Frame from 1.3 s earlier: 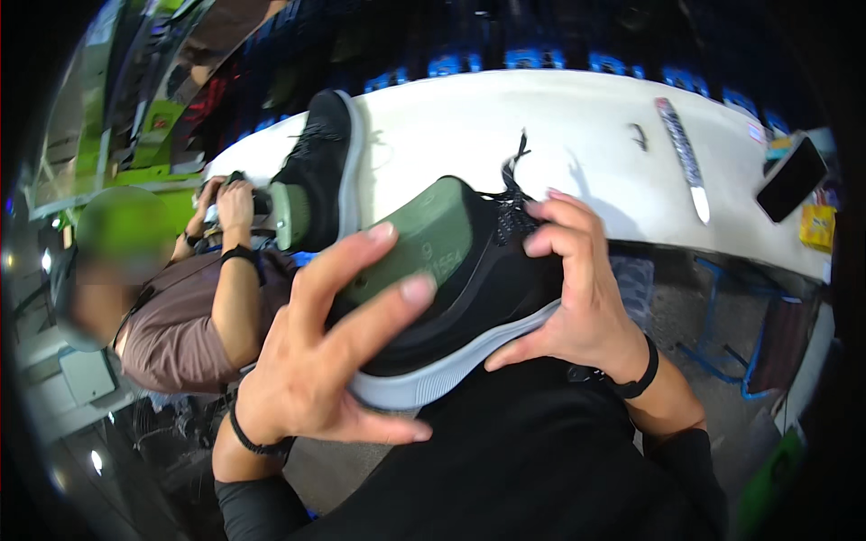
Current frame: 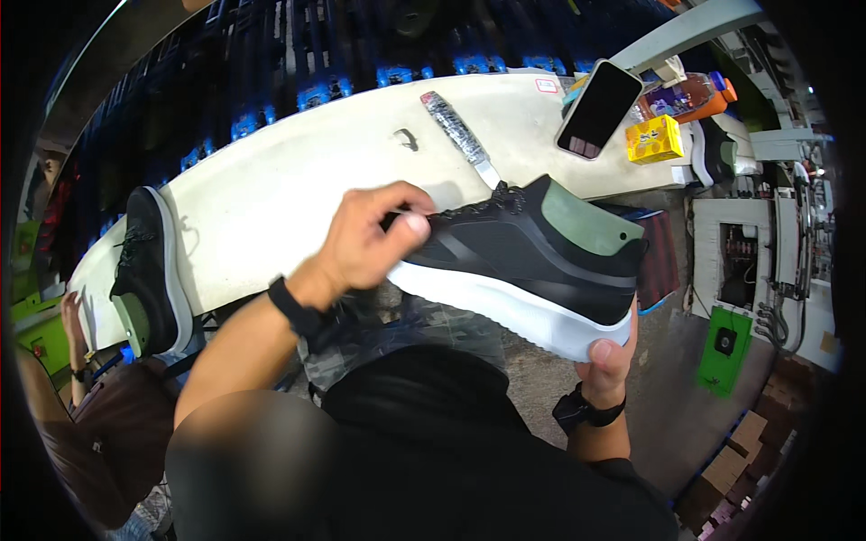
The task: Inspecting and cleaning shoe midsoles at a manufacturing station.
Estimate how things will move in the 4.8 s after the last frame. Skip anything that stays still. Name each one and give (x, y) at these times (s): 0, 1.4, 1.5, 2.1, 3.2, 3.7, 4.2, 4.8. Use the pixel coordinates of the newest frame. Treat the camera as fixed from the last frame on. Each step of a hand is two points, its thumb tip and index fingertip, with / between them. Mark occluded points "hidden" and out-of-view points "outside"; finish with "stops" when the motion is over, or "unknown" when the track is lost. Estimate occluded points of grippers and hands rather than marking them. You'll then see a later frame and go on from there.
black sneaker upper on green last: hidden (276, 208) (276, 209) (285, 271) (323, 308) (276, 317) (267, 301) (278, 291)
white shoe sole with black tread: hidden hidden hidden (623, 181) (352, 396) (298, 404) (268, 371) (292, 331)
left hand: (435, 222)/(427, 197) (386, 165)/(380, 120) (378, 162)/(377, 117) (301, 314)/(243, 266) (340, 427)/(277, 400) (252, 423)/(222, 358) (286, 398)/(226, 332) (274, 379)/(225, 315)

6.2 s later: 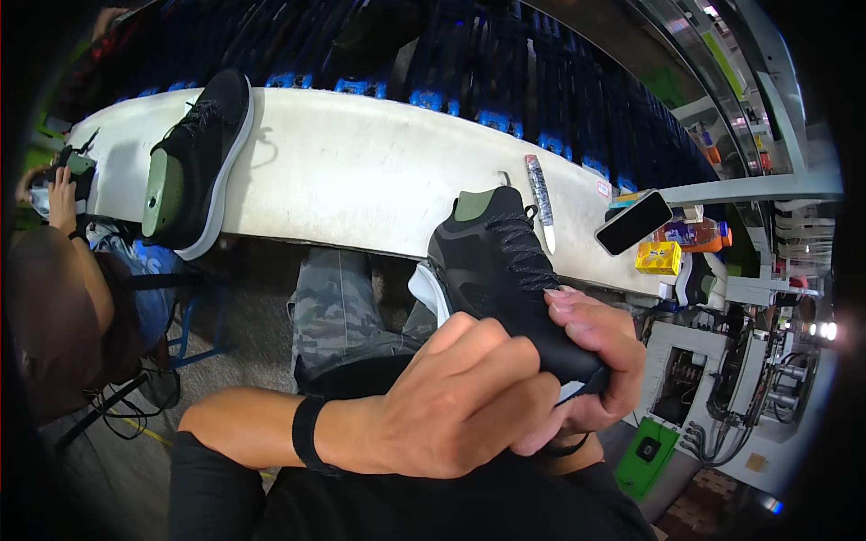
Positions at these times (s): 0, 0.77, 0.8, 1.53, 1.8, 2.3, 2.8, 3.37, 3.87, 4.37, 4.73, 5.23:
black sneaker upper on green last: (507, 284) (530, 276) (532, 277) (469, 153) (473, 121) (502, 123) (557, 178) (547, 304) (378, 228) (365, 233) (389, 283) (538, 293)
white shoe sole with black tread: (440, 308) (526, 342) (525, 340) (528, 163) (547, 136) (548, 140) (632, 212) (564, 372) (362, 311) (356, 300) (407, 363) (507, 386)
left hand: (526, 414)/(541, 387) (510, 361)/(485, 284) (509, 359)/(487, 280) (456, 165)/(521, 38) (435, 154)/(492, 6) (480, 151)/(524, 25) (550, 240)/(617, 133) (535, 432)/(595, 304) (342, 356)/(371, 156) (334, 299)/(315, 159) (355, 421)/(407, 289) (523, 362)/(542, 93)
right hand: (495, 436)/(568, 328) (608, 386)/(630, 314) (609, 382)/(631, 313) (517, 186)/(566, 55) (598, 122)/(594, 70) (593, 88)/(575, 43) (660, 242)/(651, 152) (525, 371)/(588, 325) (387, 304)/(417, 275) (361, 309)/(383, 294) (405, 344)/(460, 224) (573, 343)/(583, 270)

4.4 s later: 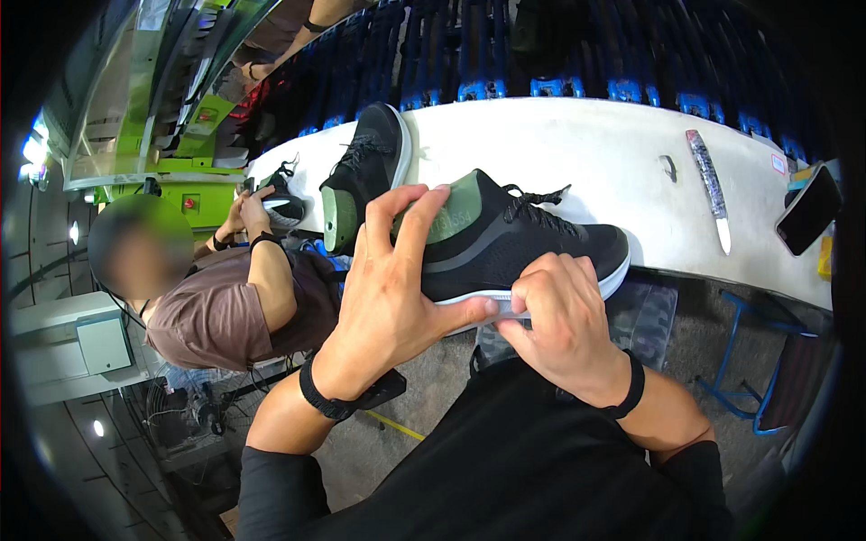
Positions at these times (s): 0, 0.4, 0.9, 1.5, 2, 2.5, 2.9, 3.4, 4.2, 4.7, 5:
black sneaker upper on green last: (507, 243) (516, 294) (680, 313) (778, 280) hidden hidden hidden hidden hidden hidden hidden
white shoe sole with black tread: (498, 306) (523, 371) (619, 416) (733, 338) hidden hidden hidden hidden hidden hidden hidden
black sneaker upper on green last: hidden hidden hidden (537, 67) (528, 161) (589, 247) (597, 273) (615, 298) (554, 286) (523, 272) (509, 257)
white shoe sole with black tread: hidden hidden hidden hidden hidden hidden (632, 381) (606, 385) (534, 375) (491, 343) (502, 307)
left hand: (482, 302)/(444, 185) (465, 410)/(505, 307) (599, 400)/(574, 85) (487, 70)/(489, 67) (635, 184)/(626, 118) (599, 265)/(624, 213) (572, 359)/(551, 319) (584, 419)/(538, 370) (490, 356)/(502, 320) (484, 377)/(483, 272) (452, 335)/(443, 255)
right hand: (512, 312)/(521, 302) (546, 350)/(597, 231) (699, 385)/(743, 285) unknown

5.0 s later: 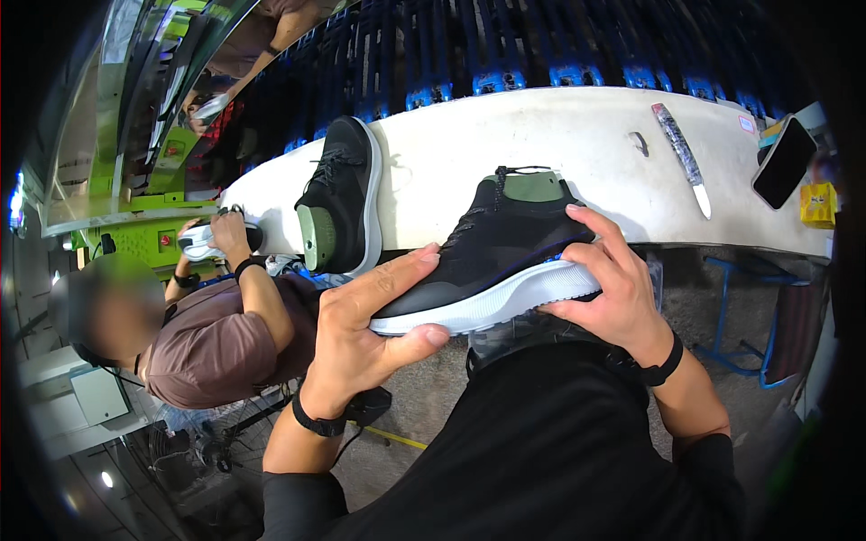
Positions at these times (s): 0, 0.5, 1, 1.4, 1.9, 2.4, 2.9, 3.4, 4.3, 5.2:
black sneaker upper on green last: (494, 250) (511, 238) (528, 225) (674, 276) (638, 277) (634, 290) (659, 263) (665, 274) (554, 115) (568, 85)
white shoe sole with black tread: (494, 302) (505, 289) (519, 281) (667, 347) (571, 298) (618, 401) (661, 346) (643, 361) (620, 93) (607, 71)
left hand: (450, 335)/(429, 257) (488, 322)/(445, 255) (509, 295)/(459, 228) (633, 363)/(623, 314) (653, 416)/(659, 390) (617, 403)/(614, 374) (645, 384)/(618, 289) (628, 375)/(635, 245) (518, 152)/(510, 4) (582, 130)/outside
right hand: (549, 303)/(569, 261) (546, 292)/(552, 254) (550, 279)/(557, 261) (624, 442)/(736, 306) (600, 443)/(695, 331) (617, 428)/(664, 376) (724, 414)/(764, 326) (738, 396)/(728, 343) (615, 126)/outside (637, 30)/outside

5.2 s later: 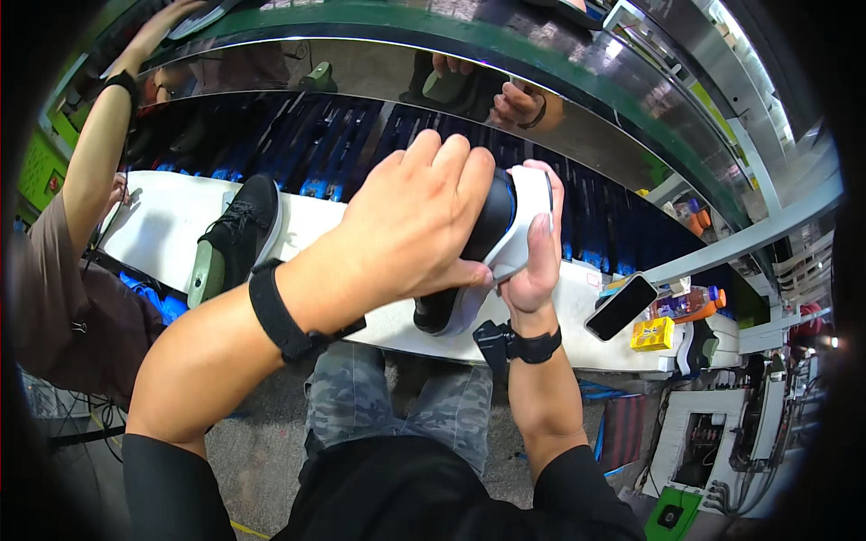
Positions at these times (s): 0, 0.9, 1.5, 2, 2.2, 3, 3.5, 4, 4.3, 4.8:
black sneaker upper on green last: (474, 237) (439, 367) (336, 320) (348, 345) (355, 357) (543, 380) (645, 314) hidden hidden hidden
white shoe sole with black tread: (511, 241) (438, 425) (335, 375) (351, 406) (364, 417) (528, 431) (595, 328) hidden hidden hidden
black sneaker with white sole on green last: (237, 239) (237, 239) (237, 239) (237, 239) (237, 239) (237, 239) (237, 239) (276, 286) (289, 269) (381, 267)
left hand: (469, 270)/(477, 163) (433, 494)/(464, 353) (317, 377)/(313, 265) (325, 433)/(342, 314) (318, 452)/(346, 361) (502, 399)/(504, 328) (227, 303)/(187, 251) (251, 266)/(235, 210) (296, 228)/(278, 221) (384, 236)/(384, 222)
right hand: (540, 215)/(530, 163) (437, 395)/(480, 367) (352, 377)/(368, 366) (366, 395)/(396, 350) (388, 407)/(415, 309) (561, 462)/(601, 387) (670, 435)/(666, 384) (587, 87)/(595, 75) (654, 359)/(656, 357) (686, 309)/(685, 314)

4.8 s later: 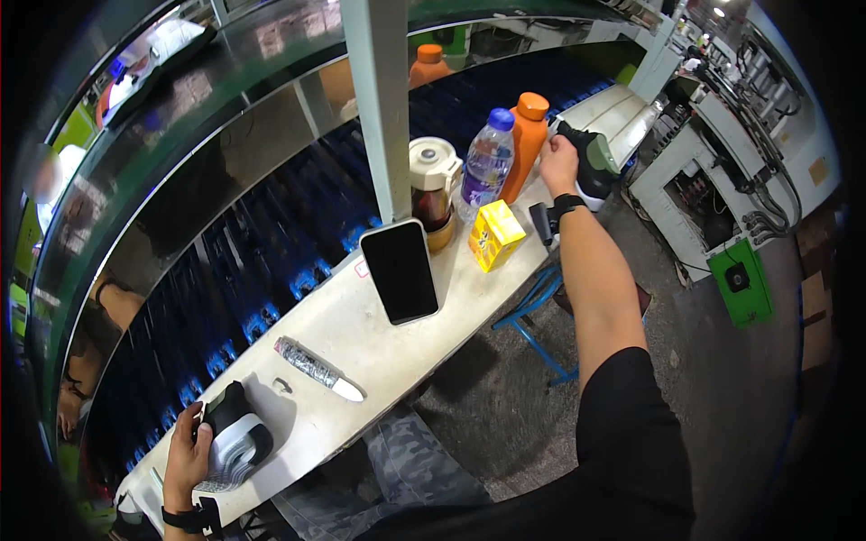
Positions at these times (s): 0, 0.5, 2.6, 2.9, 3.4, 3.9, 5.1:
black sneaker with white sole on green last: (233, 436) (238, 435) (227, 448) (242, 437) (236, 454) stops
clear plastic syringe: hidden (634, 151) (424, 330) (224, 371) (221, 415) (213, 448) (210, 468)
left hand: (204, 424)/(202, 409) (210, 439)/(197, 415) (260, 393)/(242, 376) (249, 481)/(213, 462) (260, 482)/(239, 473) (267, 479)/(245, 477) (267, 480)/(249, 482)
right hand: (538, 140)/(544, 144) (618, 147)/(614, 152) (424, 333)/(409, 308) (220, 373)/(211, 344) (213, 367)/(206, 396) (201, 407)/(203, 437) (202, 453)/(217, 472)

